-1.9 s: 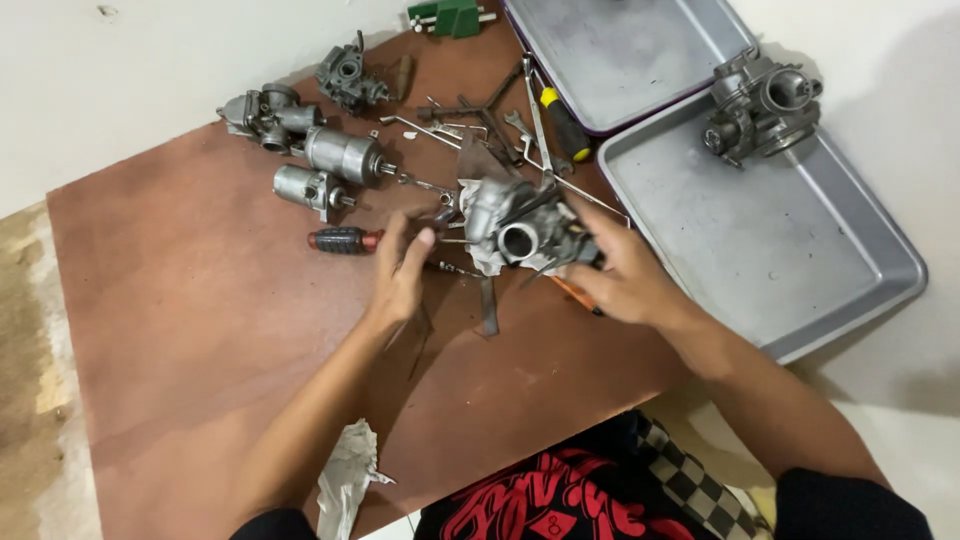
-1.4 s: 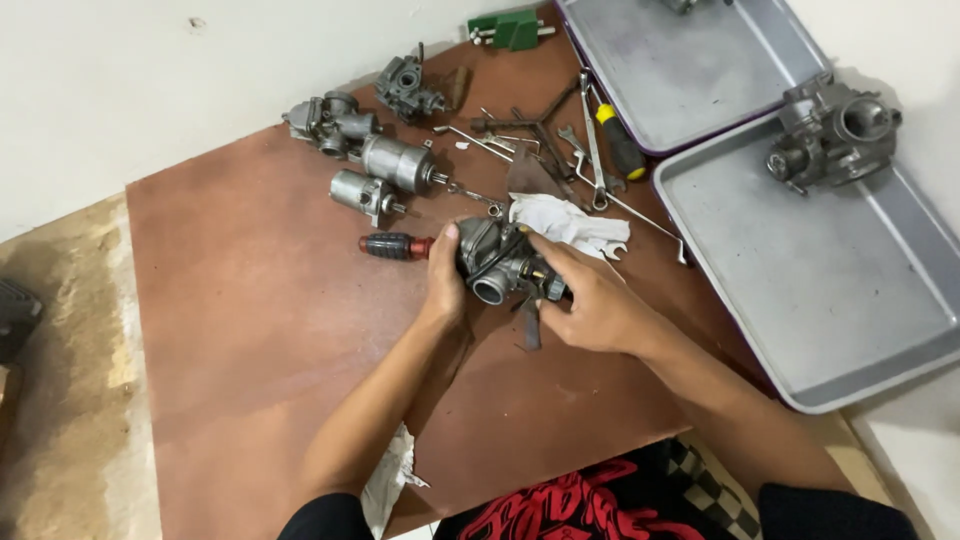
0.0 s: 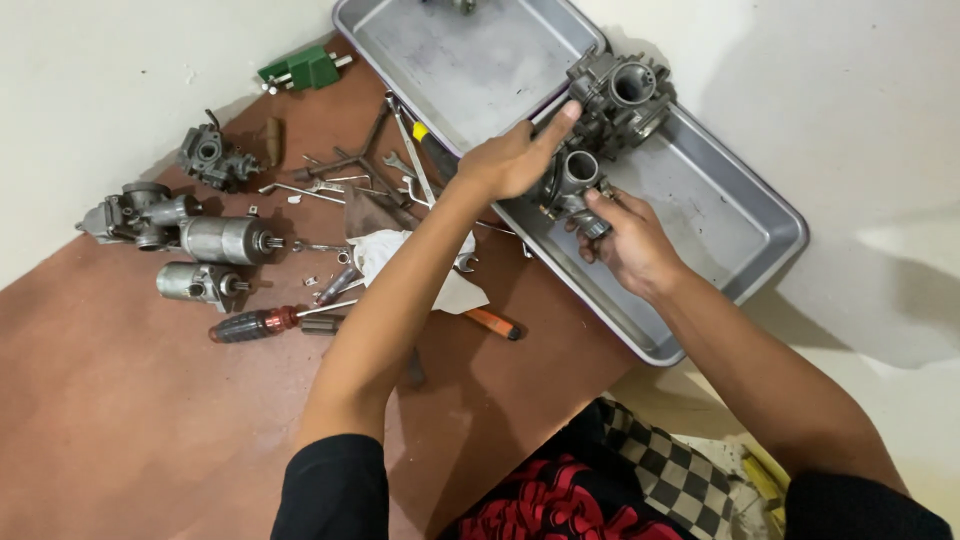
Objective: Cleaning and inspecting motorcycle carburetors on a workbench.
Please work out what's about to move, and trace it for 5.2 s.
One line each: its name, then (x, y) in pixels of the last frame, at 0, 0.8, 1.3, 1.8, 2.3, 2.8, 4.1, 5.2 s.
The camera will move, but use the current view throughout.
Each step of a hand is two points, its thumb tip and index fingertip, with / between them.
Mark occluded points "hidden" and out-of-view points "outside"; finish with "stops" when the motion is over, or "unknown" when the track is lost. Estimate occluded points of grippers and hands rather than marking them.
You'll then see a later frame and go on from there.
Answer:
silver carburetor with black hose: (573, 187) (552, 190) stops
silver carburetor with long cylindrical neck: (138, 216) (138, 216) (138, 216) (138, 216) (138, 216) (138, 216) (138, 216) (101, 235)
left hand: (578, 111)/(541, 141) (570, 104)/(524, 154) (409, 99)/(400, 140) (13, 215)/(152, 159) (157, 241)/(196, 213) (179, 235)/(219, 208) (38, 324)/(79, 306) (27, 321)/(77, 291)
right hand: (591, 187)/(588, 200) (572, 206)/(563, 198) (597, 225)/(592, 192) (403, 278)/(402, 241) (270, 367)/(223, 312) (253, 353)/(225, 312) (153, 241)/(125, 202) (156, 216)/(113, 191)

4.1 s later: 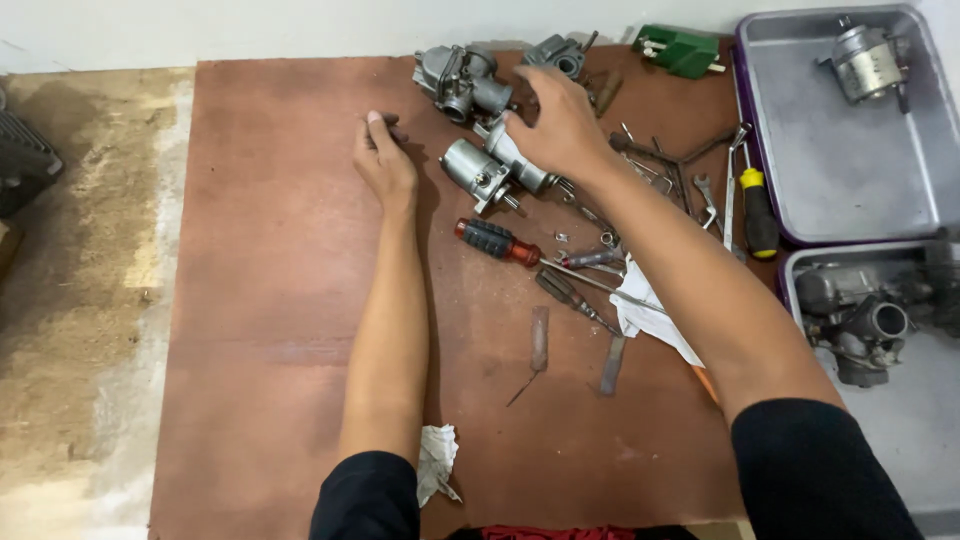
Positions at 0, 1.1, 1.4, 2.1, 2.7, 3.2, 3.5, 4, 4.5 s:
silver carburetor with long cylindrical neck: (462, 81) (463, 79) (465, 76) (471, 38) (511, 170) (492, 277) (487, 261) (493, 255) (537, 184)
left hand: (371, 118)/(398, 123) (373, 111)/(408, 110) stops
right hand: (513, 116)/(519, 68) (514, 93)/(501, 49) (504, 89)/(511, 75) (504, 75)/(512, 60) (552, 176)/(565, 164) (533, 244)/(551, 257) (532, 252)/(532, 241) (535, 279)/(530, 241) (575, 209)/(566, 227)

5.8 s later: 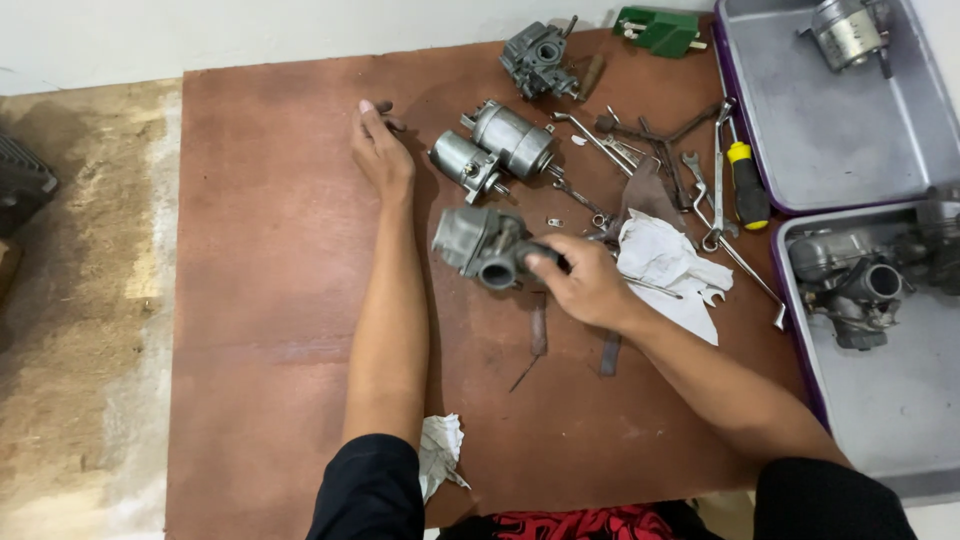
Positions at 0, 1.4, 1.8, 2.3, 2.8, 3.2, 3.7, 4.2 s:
silver carburetor with black hose: (846, 285) (846, 285) (862, 259) (868, 272) (876, 269) (908, 286) (911, 285) outside
silver carburetor with long cylindrical neck: (486, 247) (611, 148) stops
left hand: (363, 104)/(393, 105) (376, 99)/(404, 101) (373, 103)/(406, 102) (365, 108)/(397, 107) (679, 174)/(665, 161) (843, 293)/(927, 241) (847, 309)/(948, 246) (873, 322)/outside
right hand: (527, 260)/(525, 257) (657, 206)/(686, 186) (886, 262)/(908, 245) (856, 306)/(899, 254) (856, 302)/(921, 251) (903, 346)/(941, 297) (884, 327)/(948, 267) (946, 334)/outside

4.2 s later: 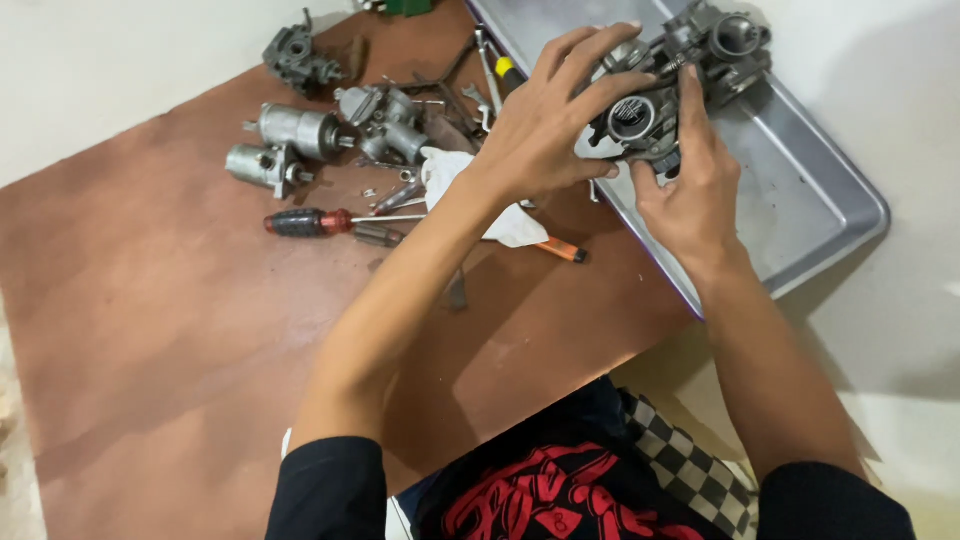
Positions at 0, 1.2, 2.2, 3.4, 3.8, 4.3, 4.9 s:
silver carburetor with black hose: (638, 108) (408, 217) (404, 208) (380, 212) (379, 213) (376, 214) (371, 215)
brown rag: (447, 135) (447, 135) (447, 135) (442, 133) (465, 121) (489, 59) (407, 184)
left hand: (599, 177)/(648, 78) (417, 251)/(396, 189) (407, 241)/(360, 174) (409, 252)/(342, 183) (401, 255)/(340, 184) (402, 256)/(339, 186) (410, 255)/(341, 187)
right hand: (644, 162)/(689, 76) (435, 259)/(440, 160) (414, 259)/(441, 188) (449, 139)/(456, 135) (467, 108)/(467, 96) (499, 23)/outside (382, 199)/(375, 171)

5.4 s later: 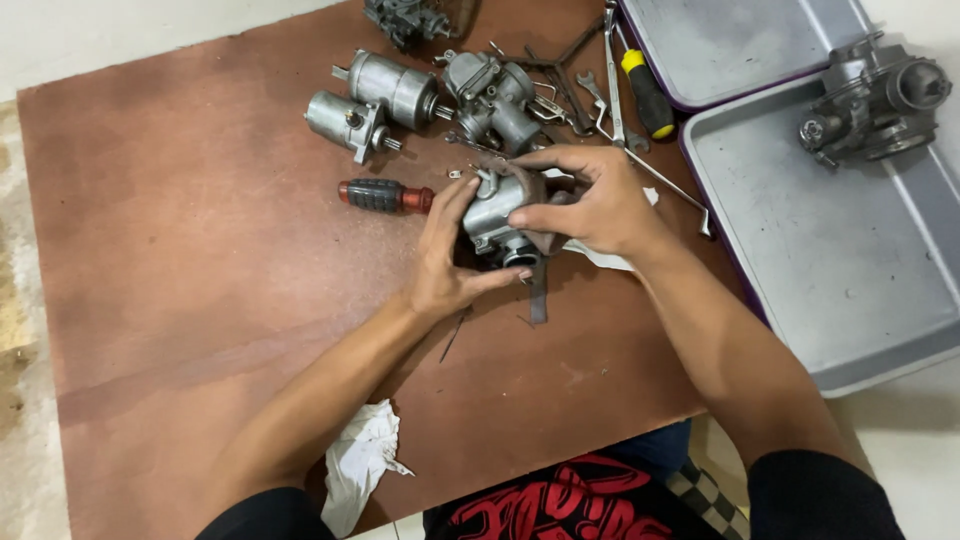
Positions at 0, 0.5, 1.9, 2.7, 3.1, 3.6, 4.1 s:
silver carburetor with black hose: (502, 218) (509, 221) (513, 216) (513, 224) (523, 231) stops
brown rag: (537, 198) (540, 198) (549, 187) (544, 199) (555, 212) (559, 207) (552, 203)
left hand: (527, 269)/(479, 181) (533, 262)/(485, 182) (536, 262)/(484, 179) (531, 270)/(488, 185) (533, 277)/(500, 198) (542, 272)/(510, 197) (549, 269)/(510, 198)
right hand: (519, 225)/(522, 165) (529, 206)/(514, 168) (529, 218)/(530, 156) (550, 206)/(534, 176) (554, 224)/(534, 186) (519, 238)/(520, 168) (508, 222)/(517, 177)

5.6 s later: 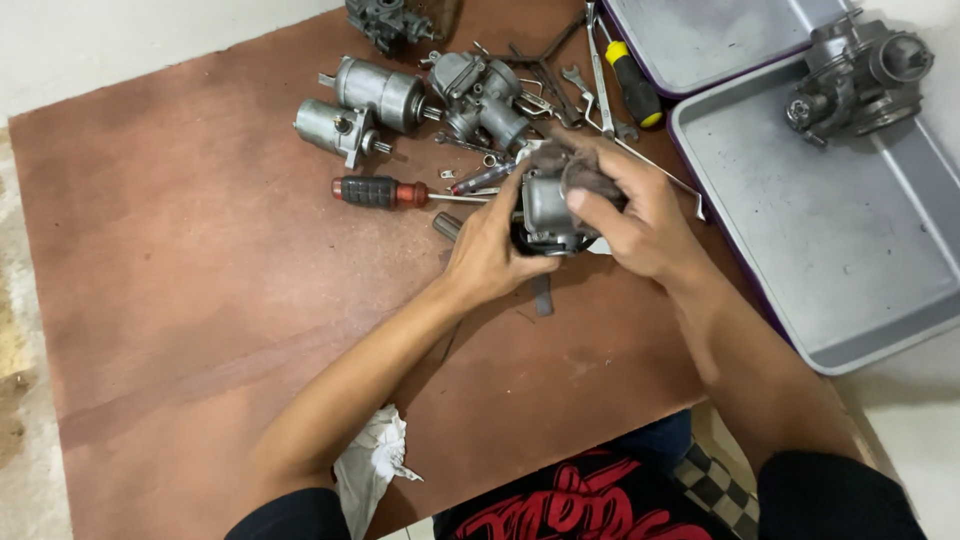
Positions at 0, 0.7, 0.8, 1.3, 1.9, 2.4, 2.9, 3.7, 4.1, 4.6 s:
silver carburetor with black hose: (558, 210) (557, 203) (557, 200) (554, 180) (552, 184) (553, 189) (553, 186) (543, 214) (536, 234) (584, 216)
brown rag: (582, 171) (580, 160) (599, 162) (586, 186) (577, 201) (602, 226) (590, 198) (553, 192) (581, 205) (620, 222)
left hand: (558, 260)/(527, 157) (564, 253)/(530, 153) (563, 250)/(529, 152) (567, 237)/(517, 154) (567, 237)/(518, 159) (569, 248)/(519, 159) (570, 249)/(517, 163) (566, 251)/(524, 163) (556, 258)/(537, 191) (578, 267)/(547, 169)
right hand: (556, 198)/(545, 148) (580, 164)/(571, 110) (588, 166)/(622, 109) (546, 219)/(546, 208) (554, 221)/(562, 218) (603, 200)/(598, 203) (546, 216)/(543, 221) (537, 227)/(521, 217) (541, 195)/(534, 172) (626, 181)/(613, 150)

